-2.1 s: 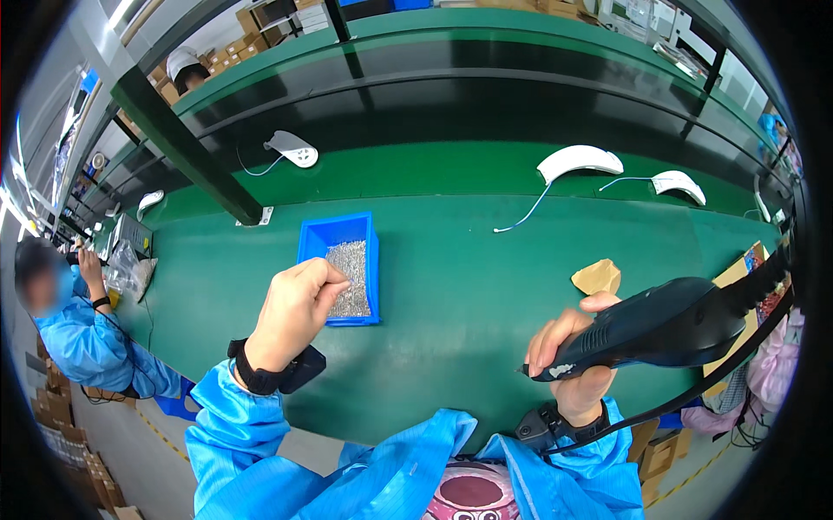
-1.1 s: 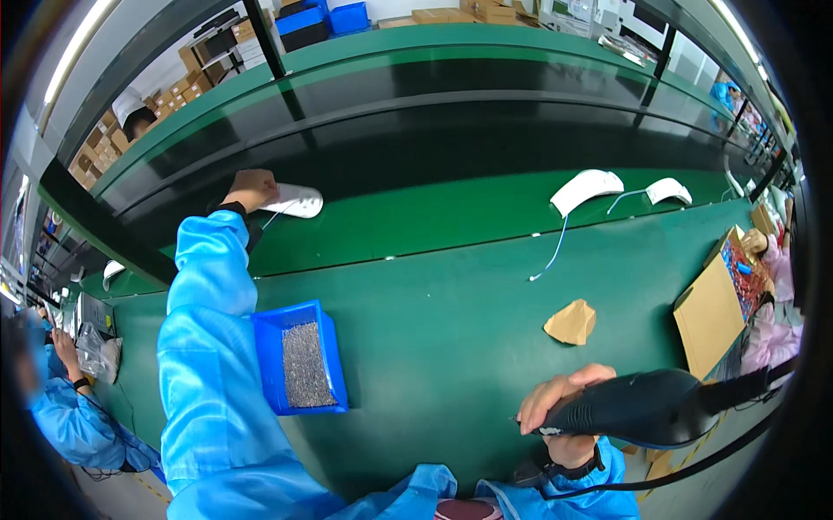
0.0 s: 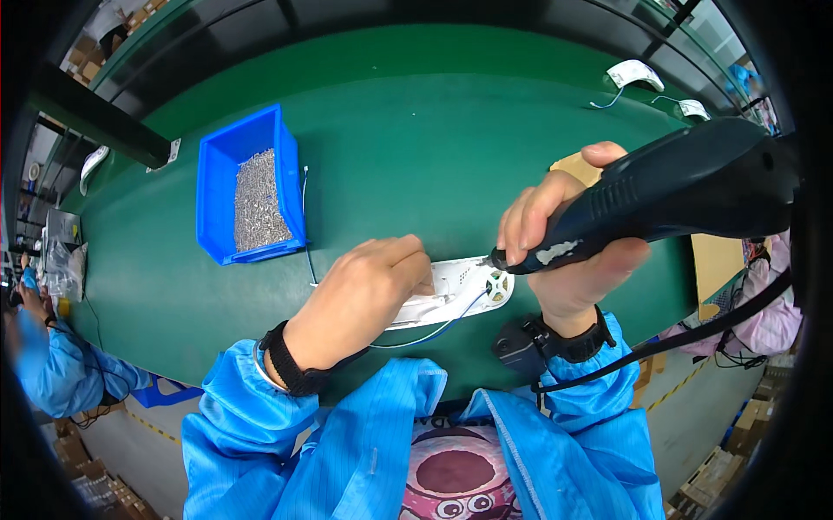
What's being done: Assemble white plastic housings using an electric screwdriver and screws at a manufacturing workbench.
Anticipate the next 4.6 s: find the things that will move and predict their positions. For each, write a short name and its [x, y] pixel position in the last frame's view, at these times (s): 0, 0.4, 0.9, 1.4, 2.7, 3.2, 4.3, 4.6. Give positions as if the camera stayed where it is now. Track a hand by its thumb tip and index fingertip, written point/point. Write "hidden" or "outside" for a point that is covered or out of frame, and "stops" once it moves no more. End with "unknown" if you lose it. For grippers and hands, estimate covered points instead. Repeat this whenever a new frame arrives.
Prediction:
black electric screwdriver: [657, 192] [625, 188] [606, 169] [658, 180] [637, 250] [619, 243] [662, 290] [659, 277]
white plastic housing with blue wire: [436, 291] [432, 282] [430, 278] [446, 283] [412, 277] [414, 277] [416, 260] [434, 266]
left hand: [417, 287]/[417, 283] [416, 281]/[414, 274] [414, 279]/[412, 273] [424, 282]/[423, 276] [397, 288]/[386, 272] [399, 281]/[398, 270] [455, 302]/[450, 289] [453, 314]/[448, 234]
right hand: [669, 262]/[574, 128] [662, 243]/[568, 123] [626, 225]/[538, 122] [616, 260]/[547, 145] [612, 330]/[539, 168] [592, 322]/[519, 170] [642, 381]/[599, 214] [639, 350]/[604, 205]

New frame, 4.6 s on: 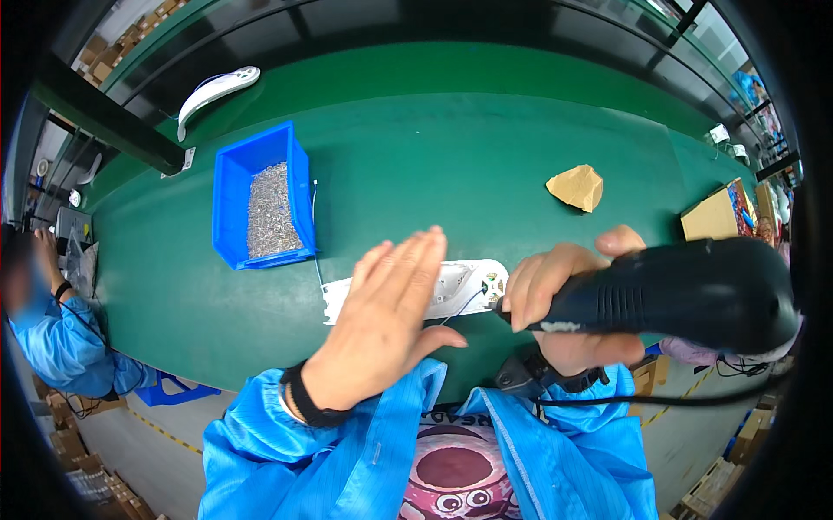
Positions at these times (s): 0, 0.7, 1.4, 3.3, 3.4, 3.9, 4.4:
black electric screwdriver: [657, 294] [644, 270] [633, 271] [673, 207] [673, 209] [663, 207] [659, 207]
white plastic housing with blue wire: [436, 289] [425, 288] [425, 285] [244, 27] stops
left hand: [454, 337]/[450, 257] [417, 329]/[417, 260] [417, 327]/[417, 257] [279, 218]/[275, 201] [291, 230]/[287, 217] [284, 210]/[285, 209] [281, 208]/[281, 208]
right hand: [638, 370]/[601, 224] [641, 336]/[584, 206] [637, 339]/[585, 203] [665, 260]/[611, 172] [659, 262]/[604, 173] [654, 262]/[600, 179] [659, 269]/[597, 170]

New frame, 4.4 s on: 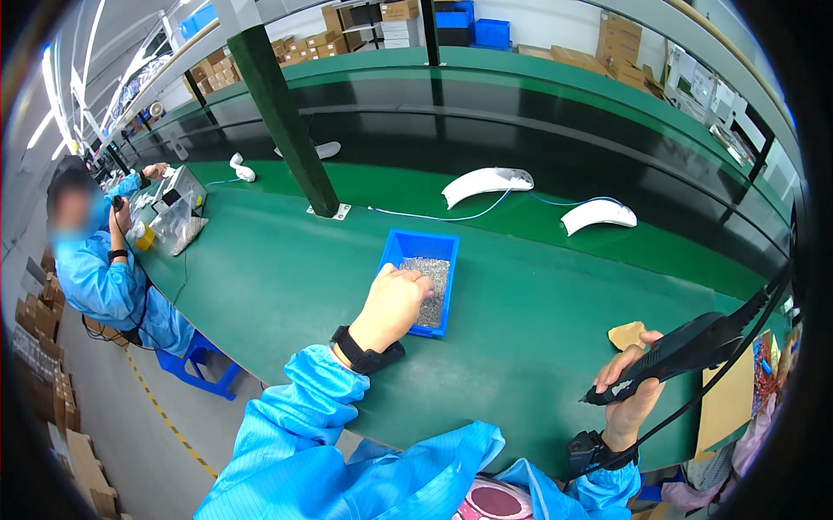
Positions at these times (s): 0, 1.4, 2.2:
black electric screwdriver: [670, 355] [621, 330] [617, 334]
white plastic housing with blue wire: [319, 151] [319, 151] [372, 163]
left hand: [425, 294]/[425, 294] [391, 205]/[383, 198] [365, 169]/[360, 162]
right hand: [659, 386]/[644, 330] [616, 363]/[600, 301] [588, 358]/[587, 306]

